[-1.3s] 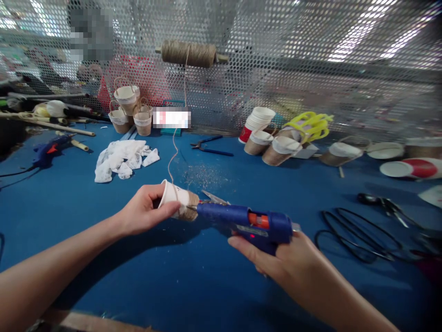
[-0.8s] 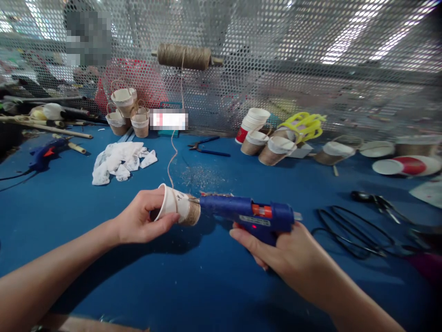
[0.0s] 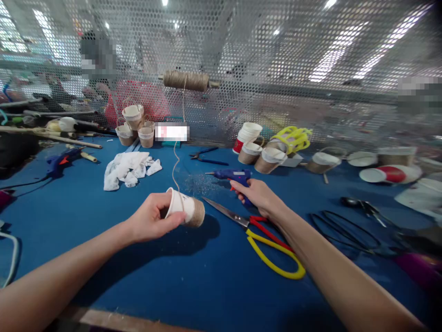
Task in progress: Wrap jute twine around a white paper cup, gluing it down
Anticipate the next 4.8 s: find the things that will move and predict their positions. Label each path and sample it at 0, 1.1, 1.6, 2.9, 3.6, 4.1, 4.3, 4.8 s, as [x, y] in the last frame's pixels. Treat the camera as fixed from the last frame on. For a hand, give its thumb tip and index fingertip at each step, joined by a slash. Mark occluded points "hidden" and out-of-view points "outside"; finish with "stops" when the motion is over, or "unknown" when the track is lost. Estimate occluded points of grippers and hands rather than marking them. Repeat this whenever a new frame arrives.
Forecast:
white paper cup partly wrapped in twine: [185, 208] [187, 217] [190, 222] [193, 227] [192, 222] [179, 205] stops
blue hot glue gun: [236, 178] hidden hidden [232, 186] stops
jute twine strand: [177, 161] [207, 157] [203, 158] [202, 164] [192, 163] [176, 161] stops
left hand: [185, 212]/[183, 219] [187, 204]/[187, 213] [192, 210]/[189, 221] [195, 224]/[191, 231] [192, 223]/[191, 228] [180, 188]/[178, 199] stops
right hand: [229, 181]/[236, 191] [206, 189]/[209, 188] [204, 188]/[207, 188] [201, 193]/[204, 198] [194, 199]/[196, 203] [189, 213]/[192, 193] stops

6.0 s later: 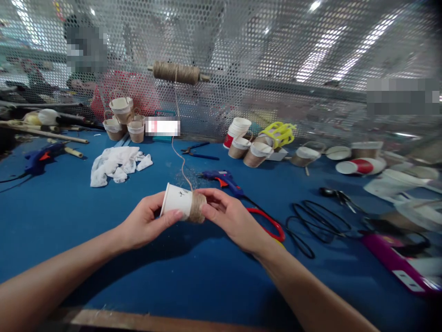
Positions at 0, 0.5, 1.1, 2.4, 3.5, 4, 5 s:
white paper cup partly wrapped in twine: [184, 204] [174, 210] [172, 211] [173, 201] [173, 201] [173, 200] [170, 198]
blue hot glue gun: [223, 179] [223, 179] [223, 179] [229, 193] [222, 206] [223, 204] [218, 214]
left hand: [184, 214]/[189, 205] [181, 197]/[183, 205] [181, 199]/[180, 207] [179, 203]/[180, 203] [179, 201]/[181, 202] [179, 200]/[181, 204] [176, 192]/[179, 194]
right hand: [197, 205]/[193, 194] [185, 224]/[185, 201] [183, 227]/[183, 204] [214, 203]/[213, 206] [212, 215]/[224, 227] [212, 213]/[226, 227] [211, 218]/[212, 222]

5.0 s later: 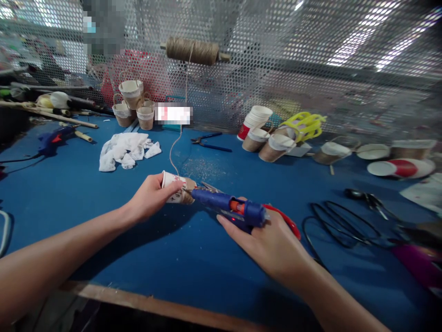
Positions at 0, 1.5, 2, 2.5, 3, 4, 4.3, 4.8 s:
blue hot glue gun: [231, 207] [243, 203] [245, 200] [238, 209] [230, 216] [246, 202] [251, 188] [240, 163]
left hand: [185, 182]/[187, 184] [187, 193]/[190, 194] [187, 198]/[187, 201] [187, 185]/[190, 187] [184, 180]/[188, 185] [186, 197]/[187, 200] [186, 199]/[185, 204] [182, 193]/[177, 199]
right hand: [222, 211]/[222, 216] [232, 217]/[223, 214] [231, 211]/[235, 222] [226, 214]/[226, 217] [223, 222]/[223, 227] [229, 216]/[226, 212] [230, 203]/[237, 213] [236, 165]/[237, 168]

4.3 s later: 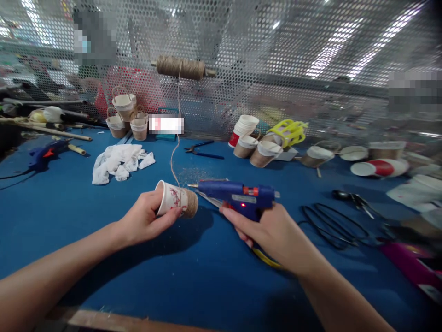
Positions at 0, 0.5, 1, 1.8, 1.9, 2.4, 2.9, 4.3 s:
white paper cup partly wrapped in twine: [177, 200] [176, 198] [182, 210] [181, 211] [178, 210] [185, 219] [186, 220] [171, 194]
blue hot glue gun: [240, 196] [232, 171] [231, 179] stops
jute twine strand: [176, 148] [176, 148] [177, 150] [189, 146] [191, 146] [186, 149] [181, 152] [177, 149]
left hand: [180, 210]/[179, 214] [176, 204]/[171, 210] [184, 218]/[177, 224] [186, 203]/[187, 207] [185, 200]/[187, 206] [191, 215]/[193, 219] [189, 222]/[190, 221] [173, 181]/[178, 186]
right hand: [222, 212]/[230, 222] [228, 172]/[230, 175] [178, 186]/[176, 188] [198, 178]/[202, 184] [198, 179]/[203, 186] [195, 179]/[200, 188] [189, 187]/[193, 196] [183, 196]/[187, 183]

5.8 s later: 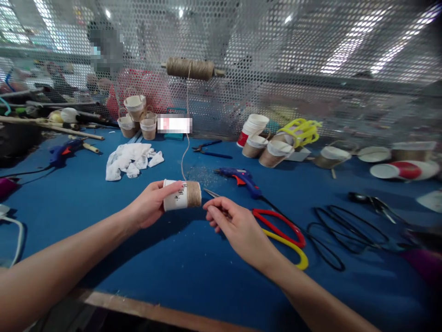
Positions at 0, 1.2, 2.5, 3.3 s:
white paper cup partly wrapped in twine: [182, 195] [189, 205] [189, 212] [183, 203]
left hand: [187, 183]/[189, 188] [195, 199]/[195, 201] [194, 206]/[191, 212] [189, 199]/[188, 203]
right hand: [209, 207]/[204, 211] [203, 220]/[205, 196] [186, 187]/[185, 188] [243, 181]/[245, 172]

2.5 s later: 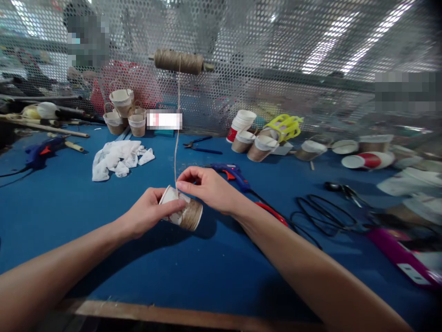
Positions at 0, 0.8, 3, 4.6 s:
white paper cup partly wrapped in twine: [182, 208] [175, 199] stops
blue hot glue gun: [229, 172] [230, 167] [228, 218] [234, 220]
left hand: [187, 202]/[183, 208] [182, 196]/[181, 199] [181, 192]/[183, 201] [181, 193]/[185, 200]
right hand: [178, 184]/[177, 185] [233, 176]/[234, 167] [226, 220]/[221, 231] [229, 223]/[224, 231]

